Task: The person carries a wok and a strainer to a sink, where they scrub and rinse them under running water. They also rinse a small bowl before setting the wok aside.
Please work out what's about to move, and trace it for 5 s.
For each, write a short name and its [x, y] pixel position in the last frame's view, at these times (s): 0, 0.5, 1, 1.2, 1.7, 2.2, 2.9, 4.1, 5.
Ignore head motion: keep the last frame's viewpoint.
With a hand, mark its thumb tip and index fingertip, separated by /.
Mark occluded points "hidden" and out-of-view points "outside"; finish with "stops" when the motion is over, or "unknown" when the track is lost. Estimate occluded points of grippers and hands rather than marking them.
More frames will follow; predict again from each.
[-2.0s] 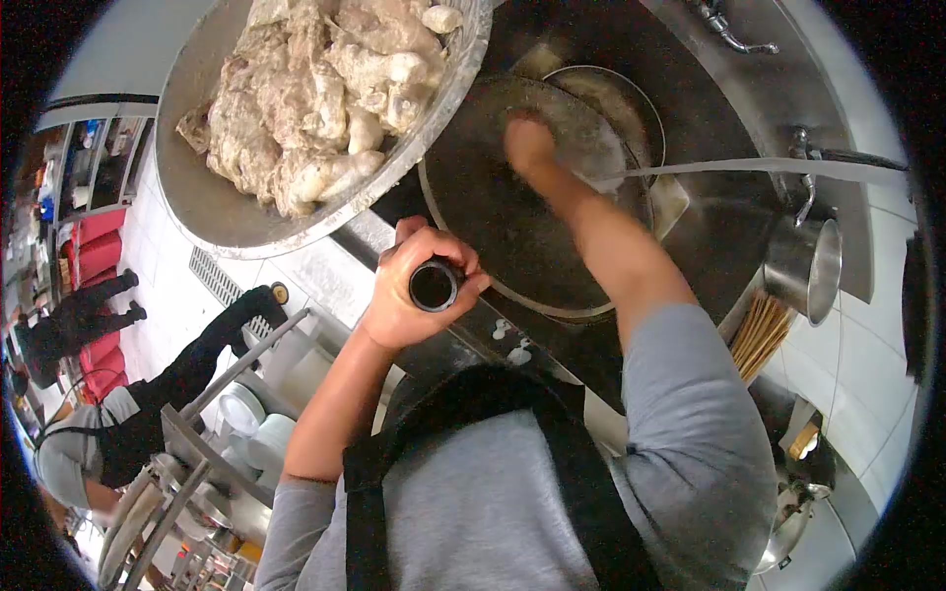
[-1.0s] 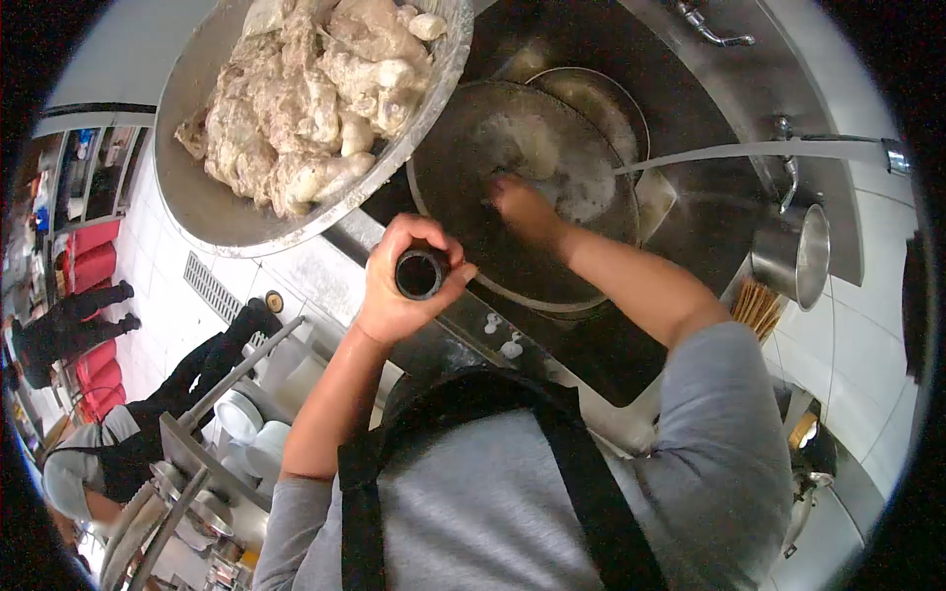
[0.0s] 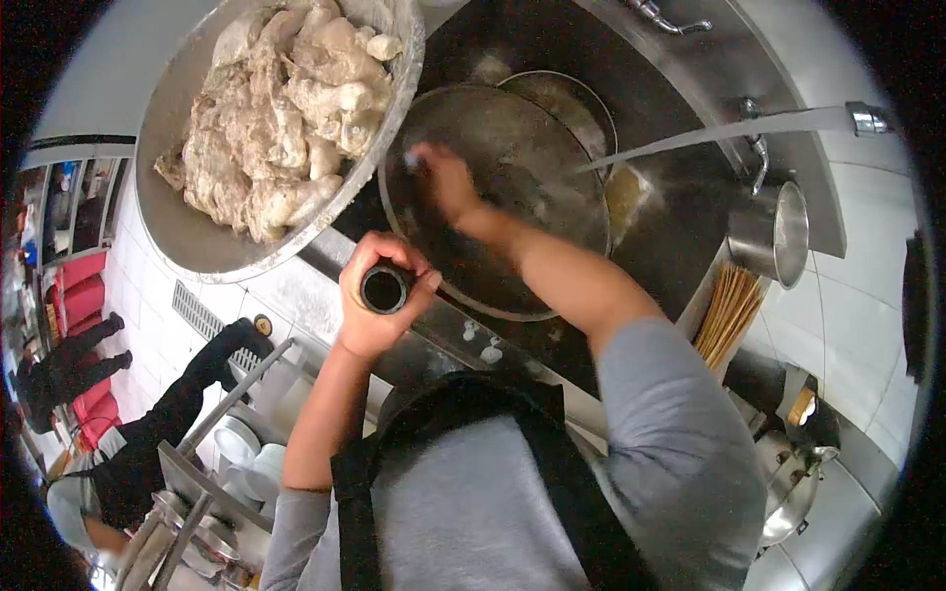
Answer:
blue and green sponge: [414, 160] [584, 170] [574, 170] [579, 151] [557, 219] [589, 187] [586, 199] hidden [517, 194]
left hand: [437, 280]/[410, 269] [440, 274]/[410, 267] [440, 272]/[412, 263] [440, 279]/[413, 272] [433, 268]/[402, 259] [430, 269]/[401, 259] [425, 265]/[393, 256] [419, 252]/[388, 245] [425, 260]/[392, 249]
right hand: [417, 174]/[414, 154] [541, 166]/[539, 155] [541, 165]/[533, 155] [538, 161]/[536, 151] [513, 219]/[509, 211] [551, 191]/[541, 178] [544, 193]/[539, 174] [458, 218]/[452, 217] [476, 175]/[473, 169]

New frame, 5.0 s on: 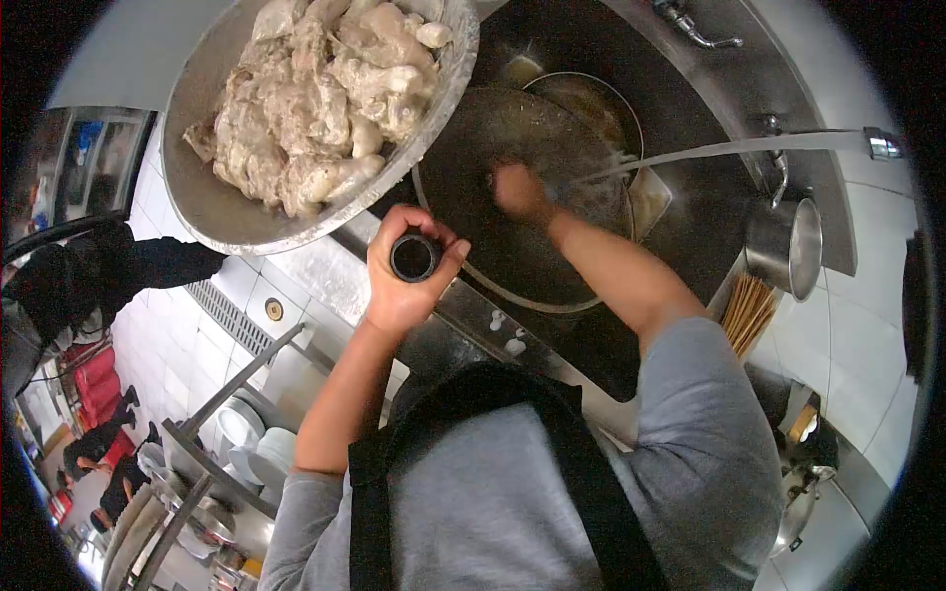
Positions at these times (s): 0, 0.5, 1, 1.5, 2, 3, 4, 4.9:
large dark wok with tube handle: [523, 198] [526, 193] [527, 192] [593, 245] [661, 347] [692, 186] [641, 283] [694, 298]
blue and green sponge: [544, 192] [592, 145] [451, 131] [523, 276] [815, 245] [792, 257] stops
left hand: [463, 246]/[432, 233] [462, 249]/[432, 236] [456, 241]/[427, 230] [525, 233]/[502, 210] [829, 282]/[839, 216] [741, 31]/[758, 52] [811, 179]/[793, 102] [619, 54]/[576, 60]
right hand: [505, 170]/[502, 164] [549, 153]/[538, 131] [454, 141]/[453, 117] [507, 266]/[501, 253] [846, 272]/[850, 272] [814, 74]/[805, 66] [714, 113]/[686, 100] [725, 89]/[711, 101]

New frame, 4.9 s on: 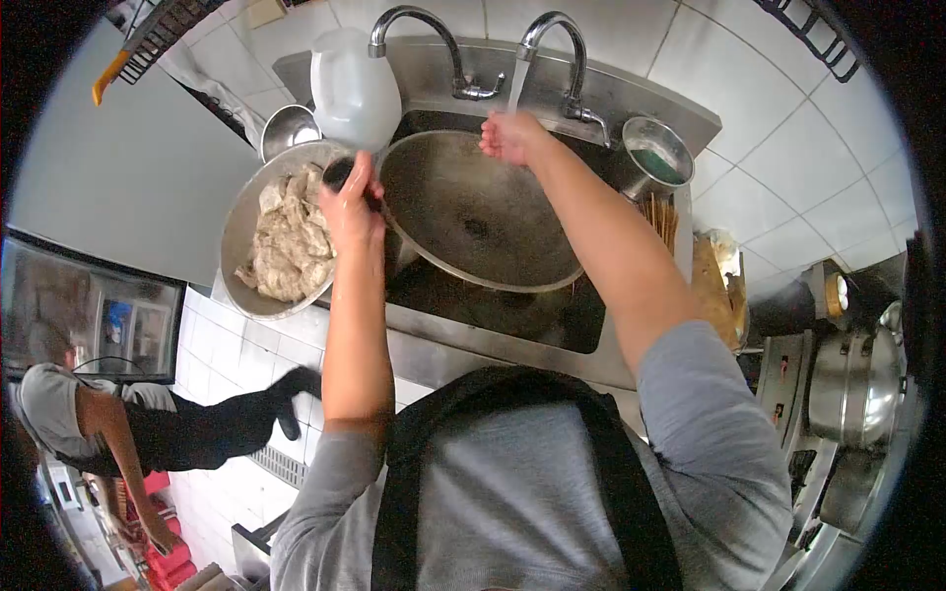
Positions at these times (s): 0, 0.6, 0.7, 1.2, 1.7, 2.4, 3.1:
large dark wok with tube handle: [479, 213] [492, 174] [486, 181] [498, 193] [545, 191] [546, 275] [822, 439]
left hand: [363, 160]/[360, 168] [312, 181]/[331, 175] [319, 154]/[333, 160] [449, 94]/[425, 104] [581, 119]/[580, 89] [618, 203]/[636, 176] unknown
right hand: [488, 114]/[486, 127] [495, 80]/[493, 97] [489, 81]/[494, 104] [595, 154]/[591, 153] [612, 104]/[599, 106] [561, 322]/[568, 297] [658, 560]/[655, 557]

